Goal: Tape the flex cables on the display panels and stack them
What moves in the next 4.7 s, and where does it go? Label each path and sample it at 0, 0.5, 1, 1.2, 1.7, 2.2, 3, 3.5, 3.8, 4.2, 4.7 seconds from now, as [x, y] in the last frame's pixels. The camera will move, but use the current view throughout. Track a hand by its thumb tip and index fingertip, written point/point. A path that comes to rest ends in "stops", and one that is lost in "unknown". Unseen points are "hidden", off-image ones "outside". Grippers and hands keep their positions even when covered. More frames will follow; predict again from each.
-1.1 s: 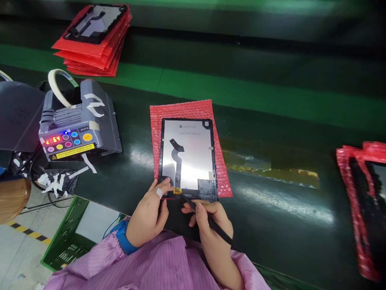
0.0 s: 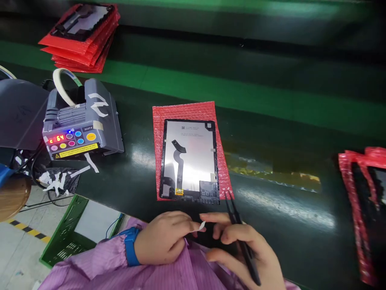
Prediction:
black tweezers: [242, 240] [231, 167] [192, 150] [192, 150] [192, 148] [200, 137] outside outside outside outside [322, 202]
display panel with flex cable: [374, 211] [374, 211] [374, 211] [374, 211] [374, 211] [374, 211] [374, 211] [374, 211] hidden outside [262, 179]
red bubble wrap bag: hidden hidden hidden hidden hidden hidden outside outside outside [293, 201] [183, 157]
white tape strip: [202, 226] [199, 171] [173, 157] [173, 156] [172, 154] hidden hidden hidden hidden hidden hidden
left hand: [180, 234]/[202, 234] [177, 199]/[184, 185] [181, 193]/[185, 184] [181, 191]/[184, 185] [179, 189]/[180, 190] [171, 173]/[178, 165] [173, 162]/[177, 146] outside outside [331, 235]/[284, 199] [160, 158]/[156, 155]
right hand: [205, 243]/[220, 246] [199, 173]/[223, 174] [168, 156]/[190, 156] [169, 154]/[190, 155] [171, 154]/[188, 153] [178, 148]/[194, 142] [373, 271]/outside outside outside outside [287, 189]/[306, 196]

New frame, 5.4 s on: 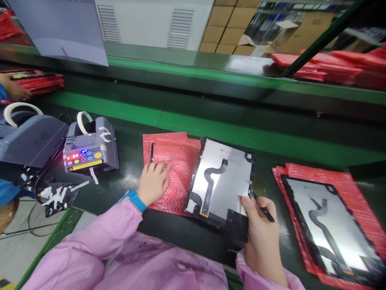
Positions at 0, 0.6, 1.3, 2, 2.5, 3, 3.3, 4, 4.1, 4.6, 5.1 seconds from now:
black tweezers: [263, 209] [245, 196] [225, 166] [280, 182] [209, 171] [200, 171] [192, 173] [256, 190] [256, 187] [256, 188] [207, 211]
display panel with flex cable: [221, 184] [207, 178] [190, 158] [237, 156] [178, 164] [176, 167] stops
white tape strip: [93, 176] [93, 176] [93, 176] [93, 176] [93, 176] [93, 176] [93, 176] [95, 174] [112, 178] [137, 177] [162, 189]
small yellow tape piece: hidden hidden hidden hidden hidden hidden hidden hidden hidden [229, 173] [170, 195]
left hand: [168, 177]/[170, 164] [161, 175]/[158, 160] [153, 183]/[147, 186] [163, 181]/[165, 170] [163, 180]/[169, 168] [144, 163]/[142, 156] [144, 167]/[140, 160] [102, 181]/[105, 189] [115, 184]/[120, 190] [152, 193]/[149, 179] [159, 204]/[168, 195]
right hand: [241, 198]/[258, 208] [225, 185]/[242, 195] [205, 161]/[222, 165] [253, 169]/[274, 180] [192, 166]/[209, 170] [185, 169]/[199, 169] [180, 172]/[194, 172] [239, 178]/[243, 181] [240, 176]/[244, 181] [242, 173]/[247, 182] [194, 198]/[197, 207]

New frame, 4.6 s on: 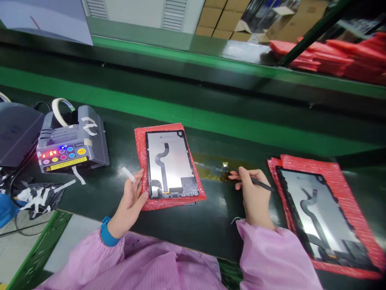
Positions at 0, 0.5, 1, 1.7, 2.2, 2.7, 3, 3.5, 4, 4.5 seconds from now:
black tweezers: [252, 180] [204, 208] [193, 207] [192, 207] [203, 208] [195, 169] [173, 156] [171, 137] [368, 285] outside
display panel with flex cable: [320, 216] [320, 216] [320, 216] [320, 216] [320, 216] [320, 216] [320, 216] [320, 216] [320, 216] [335, 219]
white tape strip: [128, 175] [157, 187] hidden hidden hidden [173, 176] [159, 162] [159, 145] hidden hidden
small yellow tape piece: [226, 167] [165, 192] stops
left hand: [146, 192]/[142, 176] [153, 203]/[163, 192] [156, 200]/[163, 192] [156, 200]/[163, 191] [156, 203]/[170, 198] [171, 220]/[189, 209] [154, 190]/[163, 186] [156, 185]/[160, 183] [243, 243]/[254, 251] [313, 229]/[298, 236]
right hand: [238, 166]/[242, 175] [191, 195]/[193, 203] [180, 195]/[183, 205] [179, 194]/[183, 205] [192, 193]/[192, 198] [169, 177]/[190, 177] [153, 162]/[171, 159] [156, 142]/[171, 140] [307, 250]/[323, 268] [363, 276]/outside

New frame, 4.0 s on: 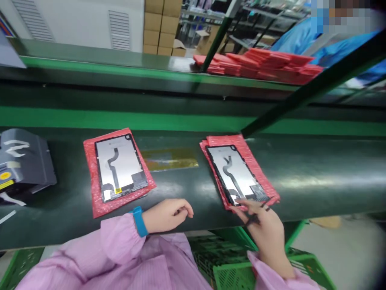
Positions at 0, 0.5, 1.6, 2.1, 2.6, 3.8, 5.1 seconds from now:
black tweezers: [258, 213] [283, 225] hidden hidden hidden [190, 161] [145, 199]
display panel with flex cable: [235, 174] [238, 176] hidden hidden hidden [115, 166] [115, 166]
red bubble wrap bag: [239, 171] [239, 171] [230, 172] [221, 166] [138, 161] [118, 172] [118, 172]
white tape strip: [12, 200] [12, 200] [12, 200] [12, 200] [12, 200] [8, 204] [93, 195]
left hand: [184, 216]/[191, 219] [227, 188]/[223, 196] [230, 173]/[223, 171] [232, 181]/[225, 179] [115, 179]/[114, 179] [17, 203]/[27, 209] [105, 207]/[111, 193]
right hand: [228, 205]/[239, 214] [253, 209]/[257, 222] unknown

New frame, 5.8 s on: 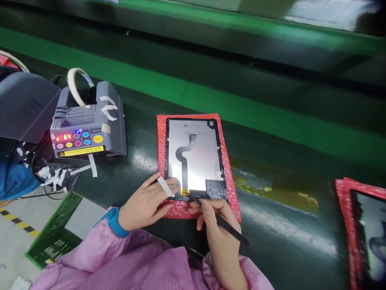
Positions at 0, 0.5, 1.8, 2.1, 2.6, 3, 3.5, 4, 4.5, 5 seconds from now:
black tweezers: [221, 222] [226, 225] [197, 144] [228, 129] outside outside outside [284, 193] [232, 176] [319, 206]
display panel with flex cable: [370, 240] [370, 240] [370, 240] [370, 240] [370, 240] [370, 240] [344, 226] [220, 158] [193, 162] [193, 162]
red bubble wrap bag: [366, 238] [366, 238] [366, 238] [366, 238] [366, 238] [366, 238] [318, 224] [199, 165] [191, 169] [194, 165]
white tape strip: [165, 187] [179, 200] [176, 156] hidden hidden hidden hidden hidden hidden hidden
white tape strip: [93, 165] [93, 165] [93, 165] [93, 165] [93, 165] [93, 165] [93, 165] [93, 165] [93, 165] [84, 170]
left hand: [171, 202]/[181, 191] [171, 207]/[184, 206] [168, 173]/[177, 165] [178, 195]/[185, 190] outside outside outside/[360, 233] [168, 166]/[167, 171] [156, 169]/[153, 166] [90, 182]/[98, 187]
right hand: [204, 199]/[201, 209] [210, 202]/[209, 208] [169, 147]/[192, 145] [201, 131]/[221, 135] outside outside outside [264, 183]/[278, 191] [214, 169]/[231, 174] [333, 196]/[293, 185]

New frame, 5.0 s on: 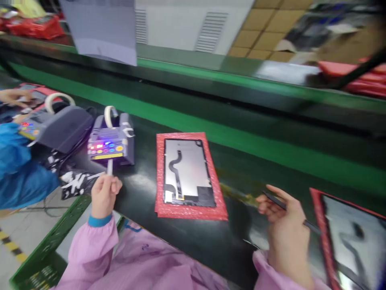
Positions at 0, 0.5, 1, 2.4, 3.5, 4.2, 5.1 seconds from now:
black tweezers: [282, 205] [302, 221] [293, 212] [226, 217] [213, 216] [212, 218] [235, 192]
white tape strip: [110, 168] [110, 165] [121, 169] hidden hidden [177, 179] [199, 206]
small yellow tape piece: hidden hidden [261, 193] [189, 196] [181, 196] stops
left hand: [115, 175]/[115, 183] [101, 162]/[124, 170] [124, 172]/[123, 181] [175, 204]/[182, 199] [176, 205]/[184, 197] [182, 193]/[182, 187] [200, 231]/[199, 210]
right hand: [286, 194]/[265, 191] [286, 203]/[284, 210] [277, 195]/[278, 207] [209, 200]/[213, 214] [198, 201]/[201, 213] [194, 203]/[198, 213] [198, 187]/[228, 194]

